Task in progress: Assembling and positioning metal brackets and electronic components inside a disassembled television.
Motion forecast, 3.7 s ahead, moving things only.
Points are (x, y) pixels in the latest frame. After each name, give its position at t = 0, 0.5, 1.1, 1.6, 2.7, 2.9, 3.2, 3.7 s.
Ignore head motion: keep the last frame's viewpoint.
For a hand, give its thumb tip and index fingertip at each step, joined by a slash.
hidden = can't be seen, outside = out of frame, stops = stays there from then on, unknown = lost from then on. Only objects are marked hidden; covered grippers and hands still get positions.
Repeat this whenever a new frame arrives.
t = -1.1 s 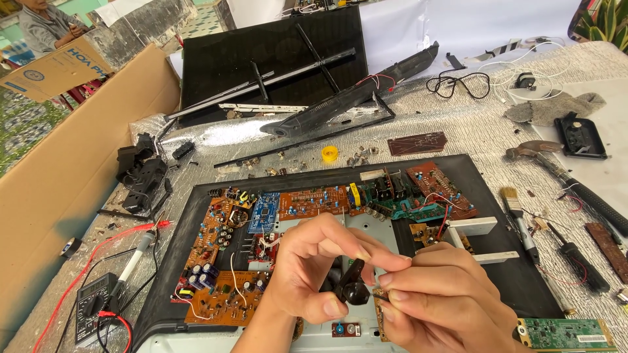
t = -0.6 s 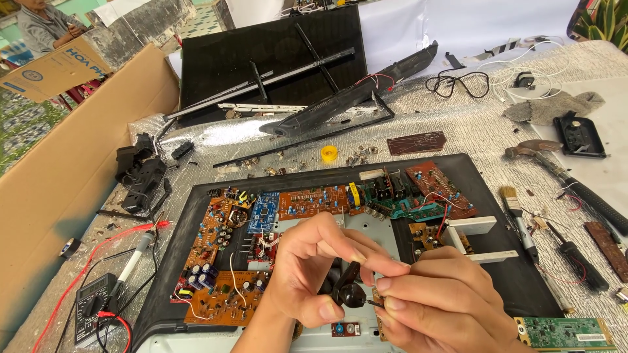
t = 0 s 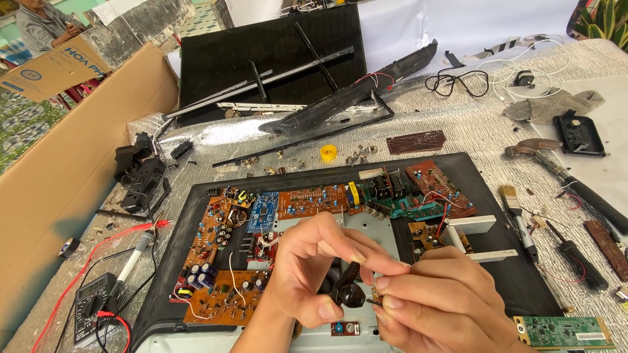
thin metal tool: (377, 303) (378, 304) (374, 315) (372, 317) stops
left hand: (337, 310)/(352, 260) (338, 308)/(353, 261) (333, 304)/(358, 266) (338, 309)/(360, 268) (337, 312)/(361, 272) stops
right hand: (382, 310)/(392, 299) (381, 311)/(392, 303) (382, 322)/(388, 311) (378, 324)/(384, 316) (376, 318)/(379, 311) stops

